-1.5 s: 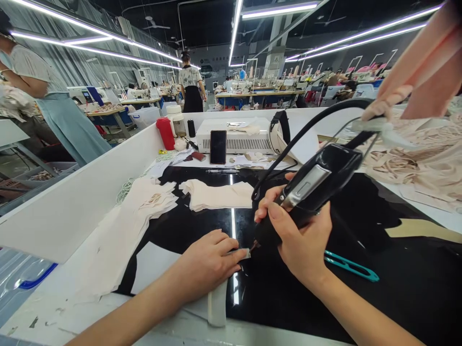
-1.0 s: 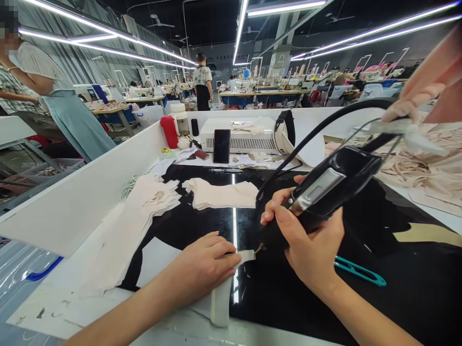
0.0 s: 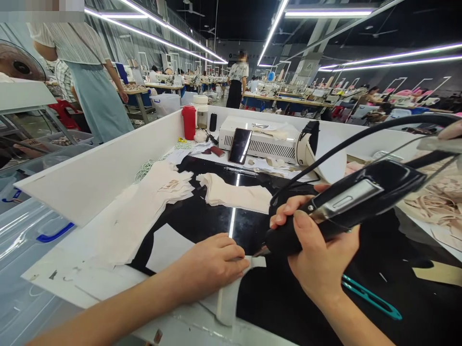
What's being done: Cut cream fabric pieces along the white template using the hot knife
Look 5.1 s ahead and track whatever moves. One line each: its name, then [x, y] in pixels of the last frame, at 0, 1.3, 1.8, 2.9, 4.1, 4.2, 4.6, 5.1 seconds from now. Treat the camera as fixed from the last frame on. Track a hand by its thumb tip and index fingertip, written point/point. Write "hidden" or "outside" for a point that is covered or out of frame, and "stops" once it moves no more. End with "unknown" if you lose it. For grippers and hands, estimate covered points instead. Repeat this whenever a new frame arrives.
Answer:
black electric hot knife: [346, 207] [356, 217] [367, 221] [377, 241] [370, 237] [367, 232] [368, 232] [361, 227]
sheer off-white fabric piece with seam: [209, 293] [201, 272] [201, 270] [202, 248] [203, 250] [203, 253] stops
left hand: [245, 264]/[245, 268] [247, 266]/[251, 265] [244, 265]/[244, 269] [213, 262]/[231, 266] [253, 338]/[249, 269] [254, 345]/[249, 272] outside/[253, 277] outside/[252, 277]
right hand: [289, 206]/[317, 192] [292, 217]/[318, 198] [301, 217]/[330, 198] [300, 228]/[341, 215] [296, 225]/[334, 212] [295, 222]/[333, 210] [296, 225]/[329, 209] [292, 222]/[324, 205]

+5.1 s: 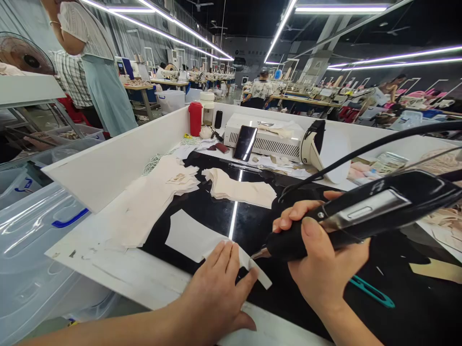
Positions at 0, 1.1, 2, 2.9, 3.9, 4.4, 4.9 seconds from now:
black electric hot knife: [359, 215] [348, 215] [334, 209] [339, 211] [407, 261] [400, 258] [399, 257]
sheer off-white fabric piece with seam: [208, 245] [210, 243] [206, 242] [207, 242] [231, 253] [229, 253] [214, 260]
left hand: [258, 331]/[254, 266] [247, 324]/[248, 268] [249, 331]/[246, 271] [250, 327]/[248, 271] [213, 259]/[229, 259] [218, 265]/[219, 269] [256, 301]/[259, 303]
right hand: [295, 211]/[326, 197] [280, 213]/[316, 203] [275, 206]/[307, 195] [280, 208]/[312, 196] [335, 248]/[361, 223] [321, 243]/[348, 220] [325, 246]/[350, 221]

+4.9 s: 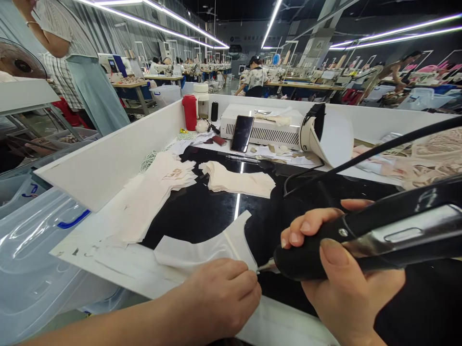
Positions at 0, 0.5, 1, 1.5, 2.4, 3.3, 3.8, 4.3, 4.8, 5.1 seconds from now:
black electric hot knife: [390, 235] [385, 235] [380, 238] [374, 239] [368, 223] [375, 232] [386, 241] [382, 241] [377, 235] [367, 224]
sheer off-white fabric piece with seam: [213, 251] [210, 243] [212, 241] [212, 240] [212, 247] [215, 256] [244, 262] [244, 261] [244, 264] [245, 265]
left hand: [254, 287]/[258, 289] [254, 281]/[258, 273] [254, 284]/[258, 268] [253, 284]/[257, 269] [255, 298]/[260, 277] [259, 311]/[266, 286] [253, 283]/[255, 270] [253, 292]/[256, 271] [255, 302]/[257, 275] [254, 304]/[258, 277]
right hand: [315, 229]/[343, 204] [319, 234]/[344, 206] [317, 233]/[344, 206] [316, 231]/[346, 206] [310, 214]/[348, 194] [310, 223]/[346, 201] [317, 234]/[348, 207] [320, 233]/[348, 207] [317, 223]/[352, 202] [305, 216]/[342, 198]

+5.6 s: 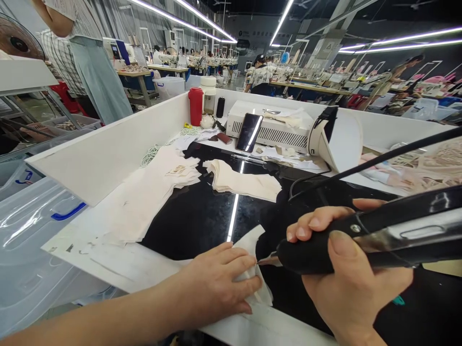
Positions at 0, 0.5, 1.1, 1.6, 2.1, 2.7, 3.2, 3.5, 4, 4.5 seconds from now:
black electric hot knife: [393, 235] [409, 246] [408, 246] [403, 248] [389, 231] [378, 214] [370, 204] [371, 197] [384, 180] outside
sheer off-white fabric piece with seam: [247, 272] [244, 295] [224, 283] [222, 295] [224, 298] [224, 298] [225, 296] [225, 295] [219, 276] [220, 265]
left hand: [254, 319]/[260, 283] [257, 283]/[256, 270] [244, 259]/[250, 257] [245, 295]/[256, 271] [248, 297]/[257, 272] [249, 297]/[257, 273] [248, 297]/[257, 273] [247, 291]/[260, 271] [242, 236]/[238, 232] [249, 224]/[232, 224]
right hand: [318, 219]/[358, 205] [326, 228]/[360, 211] [332, 234]/[364, 214] [331, 230]/[369, 212] [309, 217]/[353, 201] [311, 206]/[351, 192] [309, 196]/[345, 186] [308, 192]/[341, 184] [325, 187]/[340, 179] [389, 221]/outside

